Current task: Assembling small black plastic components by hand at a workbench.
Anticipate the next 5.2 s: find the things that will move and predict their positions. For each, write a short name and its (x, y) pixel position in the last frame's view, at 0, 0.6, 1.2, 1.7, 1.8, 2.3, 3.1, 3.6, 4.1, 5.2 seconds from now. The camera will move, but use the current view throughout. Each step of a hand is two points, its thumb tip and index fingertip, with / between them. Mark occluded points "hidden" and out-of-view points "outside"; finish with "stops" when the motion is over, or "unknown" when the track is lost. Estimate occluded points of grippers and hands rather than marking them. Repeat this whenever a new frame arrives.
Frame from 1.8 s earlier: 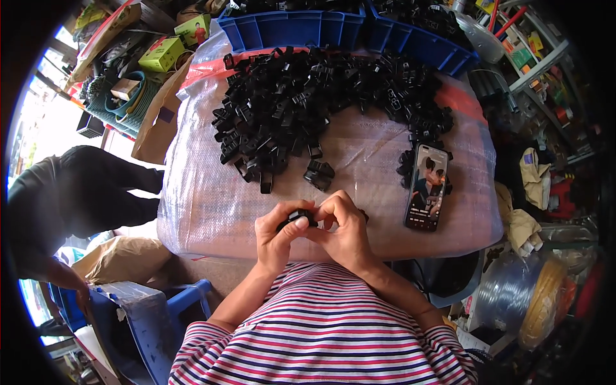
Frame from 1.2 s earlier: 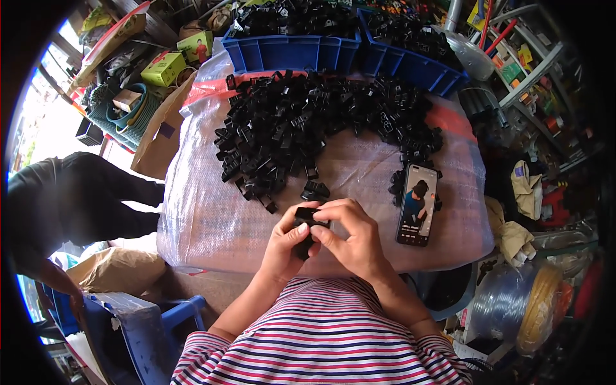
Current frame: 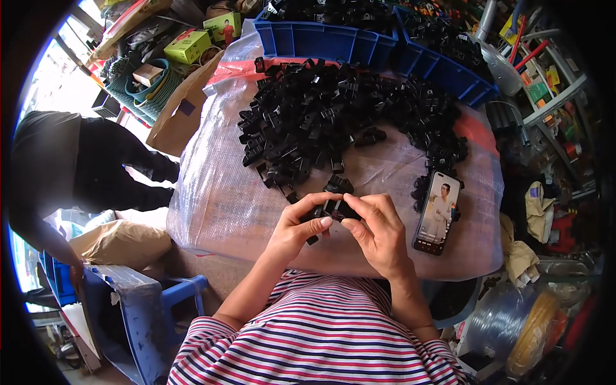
bunch of black plastic clips: (325, 213) (319, 220) (299, 210) (311, 211) (304, 206) (312, 213) (313, 214) (315, 217) (325, 201) (501, 70)
black plastic clip: (340, 183) (340, 183) (343, 183) (324, 199) (309, 193) (314, 201) hidden hidden hidden hidden
black plastic clip: (367, 139) (367, 139) (367, 139) (367, 139) (367, 139) (367, 145) (327, 210) hidden hidden hidden
left hand: (333, 220)/(336, 196) (327, 217)/(329, 202) (277, 201)/(298, 179) (306, 206)/(310, 186) (299, 201)/(304, 184) (303, 210)/(311, 193) (317, 218)/(317, 194) (301, 201)/(315, 193) (305, 186)/(316, 179) (377, 188)/(381, 185)
right hand: (345, 222)/(348, 196) (320, 230)/(333, 207) (341, 193)/(341, 170) (321, 213)/(335, 192) (341, 179)/(347, 163) (365, 154)/(368, 138) (325, 223)/(330, 206) (326, 216)/(330, 194) (311, 218)/(335, 181) (489, 64)/(500, 66)

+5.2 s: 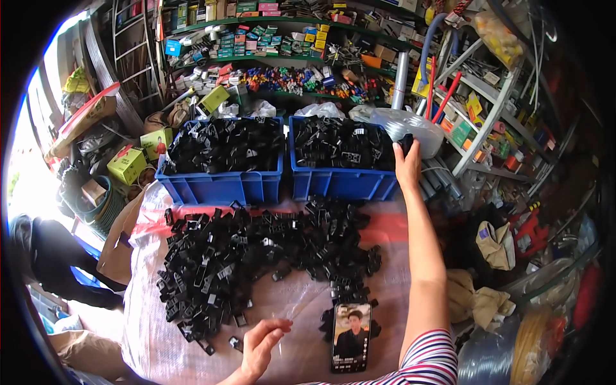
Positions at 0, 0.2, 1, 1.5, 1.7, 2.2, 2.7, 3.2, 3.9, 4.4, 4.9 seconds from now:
bunch of black plastic clips: (405, 144) (385, 148) (397, 152) (387, 151) (382, 153) hidden hidden hidden hidden hidden hidden
black plastic clip assembly: (237, 344) (237, 344) (237, 344) (237, 344) (237, 344) (237, 344) (245, 345) (247, 363) (243, 351) (244, 347) (256, 354)
black plastic clip: (281, 273) (281, 273) (281, 273) (281, 273) (281, 273) (281, 273) (271, 272) (277, 292) (287, 321) (286, 344) (267, 357)
left hand: (277, 332)/(284, 325) (275, 332)/(280, 326) (274, 331)/(279, 325) (270, 327)/(274, 322) (272, 331)/(275, 325) (214, 315)/(216, 304) (236, 351)/(245, 338) (237, 361)/(244, 353) (236, 353)/(240, 334) (237, 351)/(239, 333) (251, 359)/(253, 342)
right hand: (390, 146)/(404, 140) (379, 149)/(392, 141) (391, 150)/(402, 146) (389, 156)/(383, 144) (386, 157)/(379, 149) (359, 198)/(353, 191) (270, 285)/(268, 282) (277, 321)/(269, 309) (289, 327)/(287, 313) (292, 353)/(290, 343) (270, 363)/(271, 353)

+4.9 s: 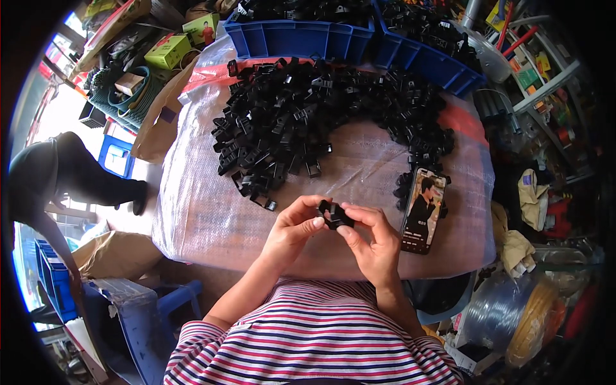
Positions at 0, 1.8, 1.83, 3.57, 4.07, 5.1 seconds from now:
black plastic clip assembly: (329, 213) (296, 213) (298, 214) (290, 220) (275, 225) (307, 222)
black plastic clip: hidden hidden hidden (321, 186) (314, 183) (320, 219)
left hand: (320, 219)/(325, 199) (281, 207)/(304, 191) (282, 207)/(305, 190) (283, 214)/(286, 203) (260, 208)/(279, 202) (311, 231)/(311, 207)
right hand: (343, 227)/(350, 211) (388, 126)/(384, 113) (395, 124)/(391, 114) (301, 226)/(304, 208) (319, 193)/(317, 177) (322, 233)/(327, 208)

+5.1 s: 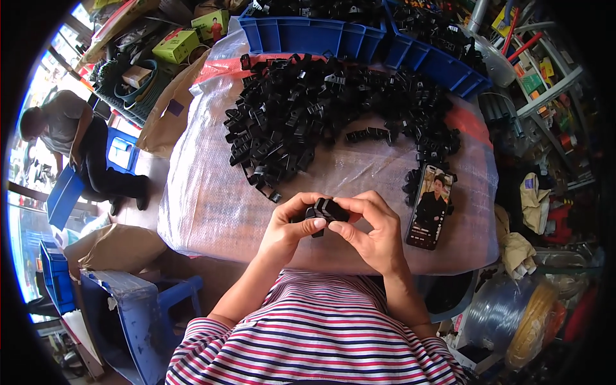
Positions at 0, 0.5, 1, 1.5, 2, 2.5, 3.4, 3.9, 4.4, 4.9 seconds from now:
black plastic clip assembly: (321, 214) (317, 213) (279, 219) (283, 220) (300, 228) (311, 229) (321, 218) (317, 217) (320, 221) (320, 215)
black plastic clip: (357, 136) (357, 136) (316, 156) (351, 191) (342, 177) (322, 229) (335, 209) hidden hidden hidden
left hand: (323, 222)/(324, 199) (316, 209)/(321, 193) (259, 202)/(280, 189) (269, 199)/(280, 199) (293, 208)/(300, 206) (314, 224)/(322, 205) (321, 215)/(323, 198) (322, 219)/(320, 198) (325, 223)/(326, 206) (322, 212)/(322, 198)
right hand: (334, 225)/(341, 199) (328, 218)/(329, 195) (317, 162)/(317, 145) (348, 200)/(351, 183) (341, 185)/(348, 176) (321, 240)/(318, 218) (337, 222)/(341, 199) (330, 223)/(334, 204) (328, 228)/(331, 210) (322, 220)/(327, 189)

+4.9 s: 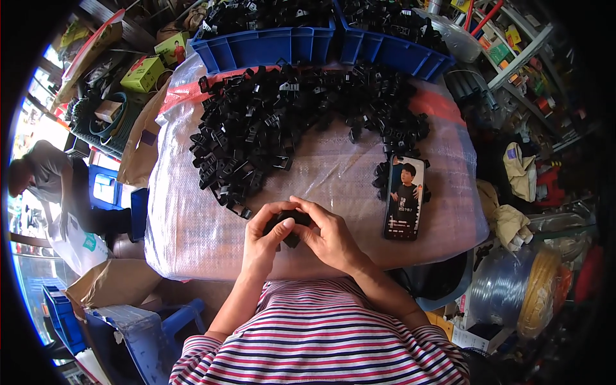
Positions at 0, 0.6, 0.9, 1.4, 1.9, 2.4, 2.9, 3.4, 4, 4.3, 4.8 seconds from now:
black plastic clip assembly: (291, 224) (290, 220) (286, 218) (280, 213) (288, 207) (315, 183) (401, 21) (402, 6) (386, 25) (390, 22) hidden
left hand: (292, 221)/(291, 207) (284, 217)/(280, 199) (276, 212)/(280, 196) (266, 210)/(269, 185) (283, 218)/(276, 185) (274, 198)/(272, 174) (291, 207)/(294, 199) (290, 208)/(296, 202) (297, 210)/(302, 205) stops
right hand: (294, 229)/(294, 198) (292, 224)/(293, 200) (299, 215)/(286, 207) (285, 217)/(273, 202) (304, 202)/(281, 195) (339, 167)/(309, 165) (399, 14)/(397, 15) (391, 4)/outside (379, 30)/(383, 15) (389, 27)/(391, 15) (401, 27)/(397, 16)

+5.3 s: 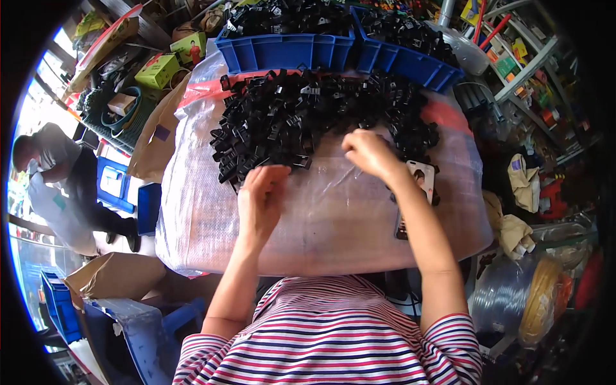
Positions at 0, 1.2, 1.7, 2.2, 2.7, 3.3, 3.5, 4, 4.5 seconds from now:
black plastic clip assembly: hidden (309, 200) (304, 196) (316, 196) (318, 195) (309, 203) (291, 198) (303, 199) (314, 200)
black plastic clip: hidden (324, 181) (331, 196) (329, 199) (329, 198) hidden hidden hidden hidden
black plastic clip: hidden (380, 164) (380, 164) (380, 164) (380, 164) (380, 164) (380, 164) (334, 196) (330, 201)
left hand: (279, 180)/(283, 170) (314, 212)/(310, 190) (308, 207)/(301, 188) (318, 212)/(318, 189) (312, 205)/(312, 191) (304, 205)/(306, 191) (280, 188)/(289, 183) (314, 194)/(322, 181) (312, 210)/(316, 192)
right hand: (348, 152)/(347, 143) (336, 184)/(333, 175) (334, 206)/(337, 191) (323, 208)/(329, 191) (326, 205)/(330, 189) (315, 212)/(315, 203) (340, 192)/(340, 177) (337, 202)/(337, 190) (330, 208)/(329, 190)

